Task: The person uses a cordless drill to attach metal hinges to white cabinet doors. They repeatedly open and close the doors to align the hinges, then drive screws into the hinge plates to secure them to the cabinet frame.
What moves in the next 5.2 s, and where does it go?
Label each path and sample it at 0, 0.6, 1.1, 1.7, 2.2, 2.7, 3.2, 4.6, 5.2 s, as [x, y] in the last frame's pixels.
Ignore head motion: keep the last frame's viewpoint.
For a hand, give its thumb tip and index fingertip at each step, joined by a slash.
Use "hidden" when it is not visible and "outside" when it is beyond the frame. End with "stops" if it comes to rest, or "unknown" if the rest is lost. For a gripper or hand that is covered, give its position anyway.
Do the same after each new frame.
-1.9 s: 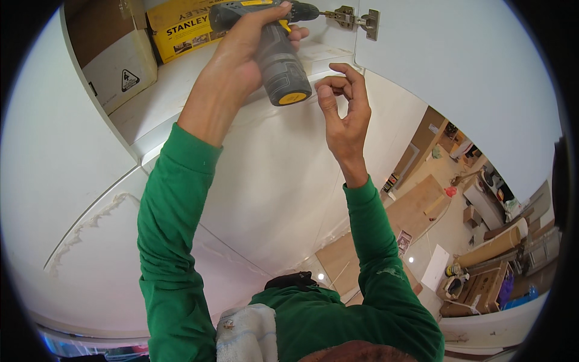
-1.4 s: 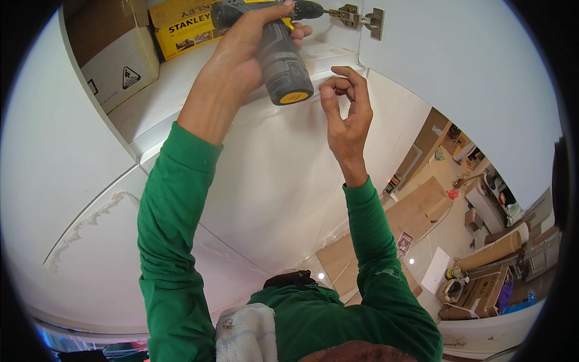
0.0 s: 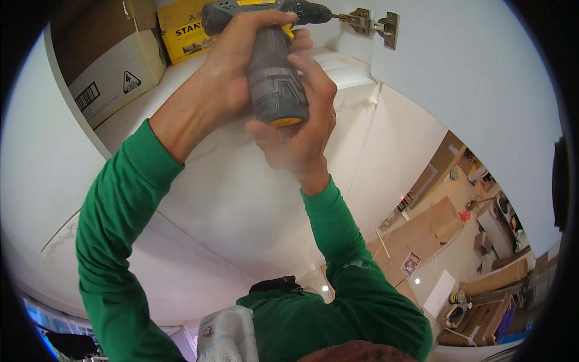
grey and yellow cordless drill: [271, 47] [284, 47] [272, 47] [273, 45] [272, 49] [277, 43] [271, 45] [273, 52] [274, 48]
left hand: [300, 17]/[295, 29] [310, 20]/[305, 27] [305, 20]/[301, 28] [294, 16]/[297, 34] [288, 1]/[296, 27] outside/[295, 26] [282, 3]/[295, 32] [304, 5]/[300, 30] [298, 15]/[301, 26]
right hand: [238, 133]/[296, 62] [240, 150]/[311, 66] [240, 138]/[293, 67] [234, 136]/[298, 64] [234, 142]/[295, 60] [233, 143]/[298, 57] [245, 131]/[293, 59] [249, 139]/[309, 59] [244, 131]/[298, 55]

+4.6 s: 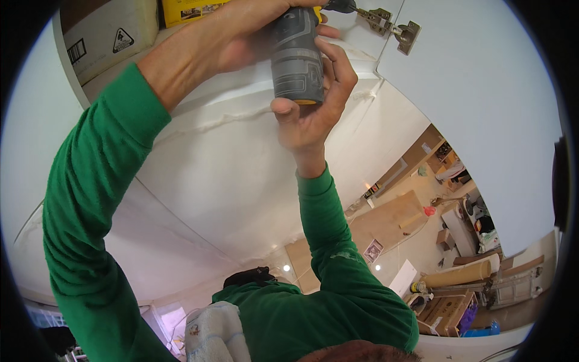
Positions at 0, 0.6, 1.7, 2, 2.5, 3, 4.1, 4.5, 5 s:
grey and yellow cordless drill: [297, 32] [296, 27] [294, 31] [294, 32] [300, 30] [299, 30] [312, 33] [311, 37] [327, 37]
left hand: outside/[323, 16] [324, 2]/[321, 12] [324, 3]/[318, 17] [318, 3]/[311, 13] [328, 3]/[323, 13] [323, 10]/[329, 25] [341, 21]/[337, 27] [332, 20]/[333, 22] [342, 12]/[342, 21]
right hand: [260, 113]/[329, 45] [256, 105]/[318, 40] [247, 113]/[322, 43] [248, 113]/[316, 39] [258, 100]/[317, 37] [276, 95]/[323, 39] [295, 90]/[335, 48] [296, 86]/[336, 46] [329, 84]/[359, 46]

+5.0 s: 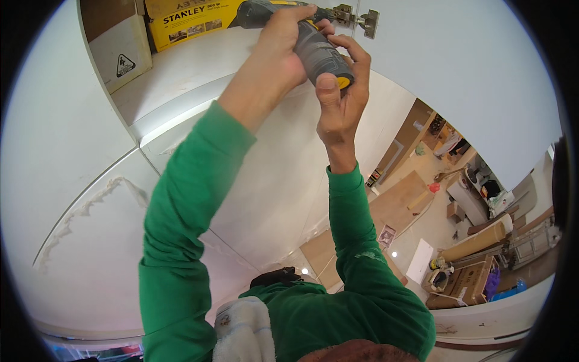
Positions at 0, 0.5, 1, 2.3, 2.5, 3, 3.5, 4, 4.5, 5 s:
grey and yellow cordless drill: [306, 36] [308, 40] [306, 42] [281, 33] [299, 34] [309, 33] [309, 31] [310, 32] [306, 35] [305, 37]
left hand: [314, 11]/[316, 19] [313, 13]/[309, 21] [311, 14]/[309, 20] [282, 8]/[280, 12] [303, 9]/[301, 13] [313, 11]/[312, 13] [320, 8]/[316, 10] [328, 9]/[322, 12] [322, 10]/[315, 12] [321, 12]/[317, 14]
right hand: [317, 77]/[336, 40] [324, 86]/[341, 48] [339, 88]/[347, 50] [329, 31]/[315, 24] [362, 35]/[355, 27] [375, 64]/[372, 57] [380, 66]/[376, 59] [386, 90]/[379, 91] [387, 65]/[395, 57] [378, 60]/[392, 53]

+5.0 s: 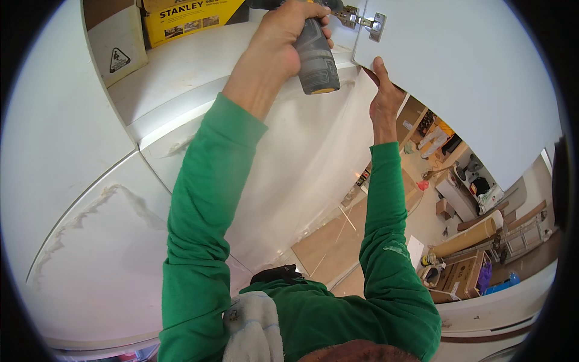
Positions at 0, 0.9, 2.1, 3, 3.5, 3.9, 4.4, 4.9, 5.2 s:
left hand: [328, 11]/[324, 12] [326, 14]/[319, 17] [316, 5]/[313, 6] [319, 6]/[316, 7] [313, 6]/[311, 8] [311, 6]/[310, 8] outside/[311, 2] outside outside/[307, 1]
right hand: [377, 60]/[390, 53] [360, 82]/[370, 79] outside [354, 0]/[345, 1] [353, 1]/[344, 1] [355, 2]/outside [334, 16]/[323, 4] [319, 12]/outside [324, 16]/[310, 2]

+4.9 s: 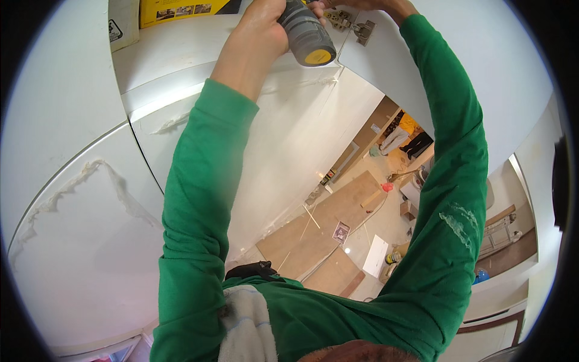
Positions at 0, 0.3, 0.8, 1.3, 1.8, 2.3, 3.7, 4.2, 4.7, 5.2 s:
grey and yellow cordless drill: [301, 23] [305, 23] [302, 29] [306, 31] [303, 31] [302, 30] [292, 28] [294, 28] [293, 29] [285, 31]
left hand: outside outside outside outside/[310, 0] outside outside outside outside outside outside
right hand: [317, 9]/outside [321, 13]/outside [321, 14]/[306, 0] [324, 15]/[312, 4] [326, 13]/outside [326, 24]/[311, 5] [341, 15]/[347, 10] [343, 14]/[347, 10] [335, 14]/[342, 11] [344, 13]/[341, 10]

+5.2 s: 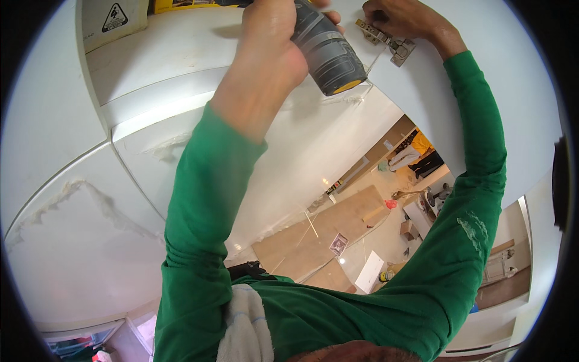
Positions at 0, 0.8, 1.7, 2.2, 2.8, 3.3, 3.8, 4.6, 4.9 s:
grey and yellow cordless drill: [315, 32] [300, 22] [299, 46] [419, 127] [420, 122] [414, 139] [391, 179] [411, 204] [414, 188]
left hand: outside outside [343, 47]/[339, 49] [277, 97]/[277, 25] unknown
right hand: [381, 23]/[377, 19] [347, 16]/[342, 14] [306, 127]/[360, 63] [378, 145]/[400, 126] [410, 142]/[398, 108] [387, 161]/[382, 125] [365, 184]/[376, 171] [385, 208]/[394, 201] [382, 192]/[395, 181]

